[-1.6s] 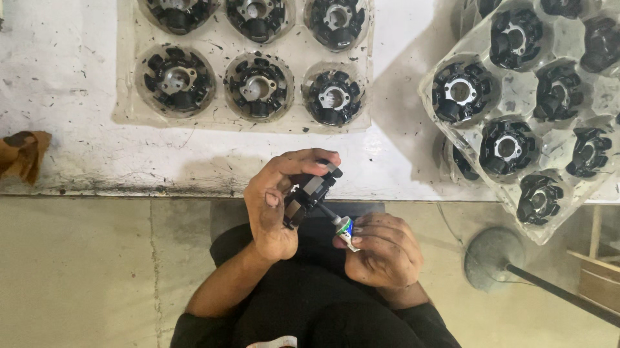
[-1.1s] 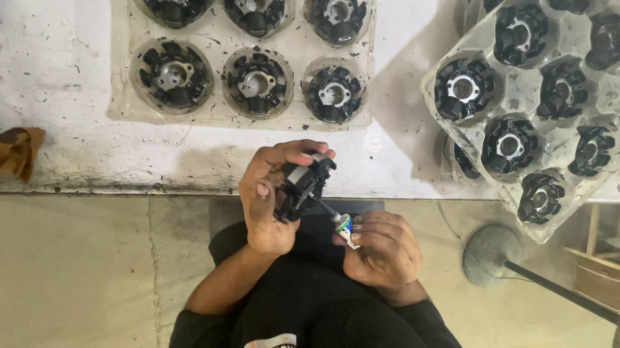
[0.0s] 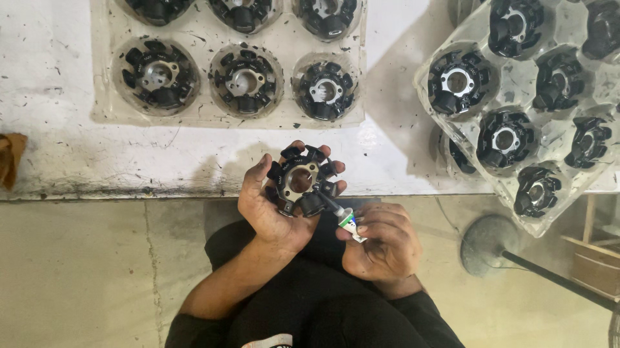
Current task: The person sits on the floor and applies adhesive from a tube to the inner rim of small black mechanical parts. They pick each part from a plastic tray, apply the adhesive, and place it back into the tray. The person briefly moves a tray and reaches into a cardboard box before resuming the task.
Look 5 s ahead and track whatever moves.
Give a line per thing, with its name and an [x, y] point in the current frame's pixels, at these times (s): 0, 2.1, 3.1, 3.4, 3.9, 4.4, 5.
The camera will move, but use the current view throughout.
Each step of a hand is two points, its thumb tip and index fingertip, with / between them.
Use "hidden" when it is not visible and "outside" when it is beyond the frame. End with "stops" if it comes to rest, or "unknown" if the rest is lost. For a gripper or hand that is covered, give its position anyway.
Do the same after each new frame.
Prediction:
adhesive tube: [348, 222] [347, 151] [333, 256] [326, 254] [323, 249] [322, 246] [332, 238]
black ring stator: hidden hidden [286, 220] [284, 225] [282, 217] [277, 211] [285, 198]
left hand: [261, 159]/[301, 145] outside [278, 245]/[288, 206] [281, 245]/[292, 207] [276, 229]/[289, 196] [252, 225]/[269, 191] [243, 192]/[278, 162]
right hand: [343, 219]/[366, 226] [344, 157]/[359, 159] [331, 252]/[354, 261] [323, 253]/[343, 264] [319, 246]/[339, 257] [321, 244]/[338, 252] [325, 236]/[350, 244]

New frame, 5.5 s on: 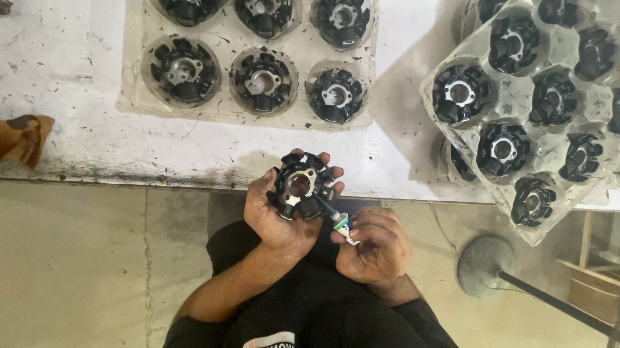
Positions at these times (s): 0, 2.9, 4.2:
adhesive tube: [342, 225] [356, 151] [333, 254]
black ring stator: [301, 185] outside outside
black ring stator: hidden outside [304, 221]
left hand: [267, 173]/[301, 153] outside [280, 247]/[314, 210]
right hand: [336, 223]/[360, 229] [346, 156]/[363, 158] [336, 253]/[351, 263]

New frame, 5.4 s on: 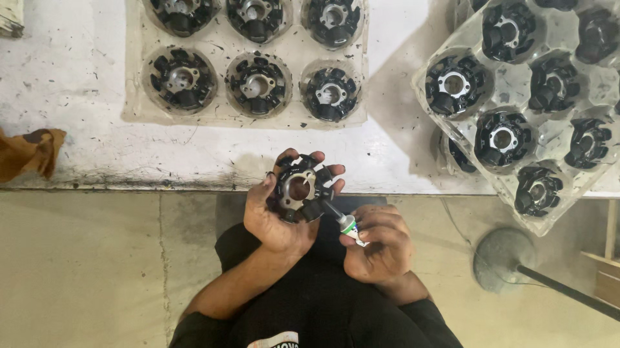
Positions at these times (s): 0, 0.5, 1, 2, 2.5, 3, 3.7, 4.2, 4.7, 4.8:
adhesive tube: [350, 227] [346, 222] [370, 228] [344, 194] [343, 201] [357, 157] [363, 169] [337, 232] stops
black ring stator: [299, 188] [304, 182] [302, 170] outside stops
black ring stator: outside outside outside outside outside outside [250, 135] [306, 192] [315, 196] [315, 195]
left hand: [266, 179]/[295, 151] [273, 171]/[305, 153] [260, 149]/[298, 134] unknown
right hand: [344, 226]/[367, 231] [344, 221]/[363, 226] [363, 226]/[389, 225] [340, 199]/[346, 196] [343, 206]/[349, 204] [351, 164]/[359, 164] [361, 176]/[373, 179] [333, 230]/[355, 238] [343, 232]/[352, 240] [343, 232]/[352, 240]

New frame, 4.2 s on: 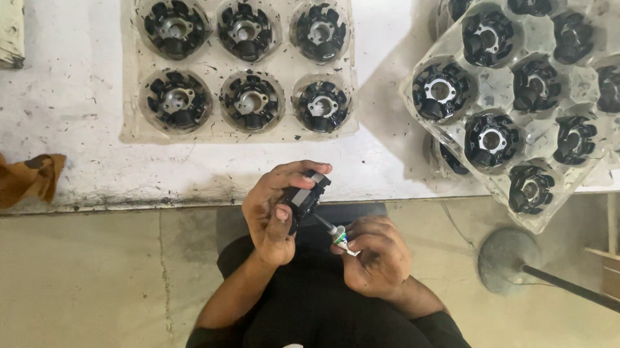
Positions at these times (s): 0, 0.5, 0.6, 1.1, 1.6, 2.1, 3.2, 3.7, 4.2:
adhesive tube: [339, 236] [340, 238] [341, 239] [340, 237] [352, 231] [350, 232] [368, 174] [365, 178] [370, 164]
black ring stator: [306, 200] [317, 202] [318, 202] [313, 201] [310, 196] [312, 197] hidden outside hidden
left hand: [285, 208]/[308, 181] [294, 214]/[320, 189] [291, 210]/[320, 188] [277, 195]/[308, 175] [265, 180]/[301, 159] [273, 175]/[308, 162] unknown
right hand: [336, 235]/[358, 241] [345, 236]/[355, 243] [345, 236]/[355, 243] [341, 235]/[352, 239] [345, 230]/[368, 233] [344, 226]/[364, 233] [366, 173]/[380, 178] [358, 173]/[376, 178] [368, 165]/[381, 167]

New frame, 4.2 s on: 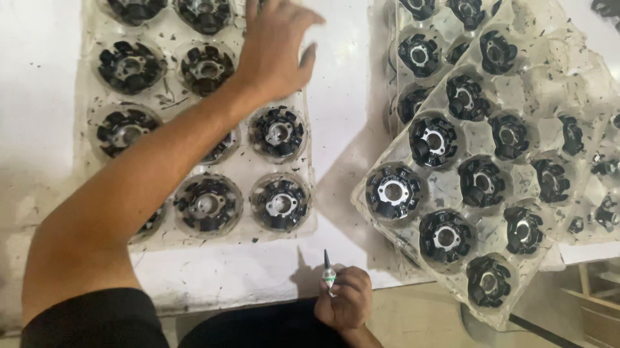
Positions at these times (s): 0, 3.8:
adhesive tube: [328, 276] outside
clear plastic tray of stators: [499, 150] [184, 132]

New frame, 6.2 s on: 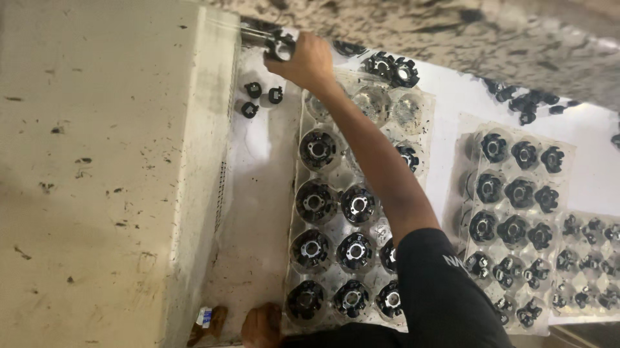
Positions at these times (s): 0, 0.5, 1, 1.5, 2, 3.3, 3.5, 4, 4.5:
black ring stator: [283, 46] [365, 114] hidden hidden hidden [366, 109] stops
black ring stator: [350, 46] hidden hidden hidden hidden hidden [351, 41] [332, 103] [341, 158]
left hand: [275, 304]/[272, 303] [276, 310]/[273, 305] [276, 304]/[273, 297] [271, 296]/[271, 293] [269, 297]/[268, 292] [270, 294]/[265, 289] [274, 310]/[267, 305] [276, 333]/[272, 319] [282, 335]/[276, 324]
right hand: [267, 62]/[298, 43] [365, 106]/[387, 101] [415, 75]/[434, 74] [399, 113]/[418, 106] [402, 135]/[421, 125] [330, 44]/[356, 15] [331, 49]/[358, 13] [314, 115]/[335, 79] [328, 175]/[341, 144]

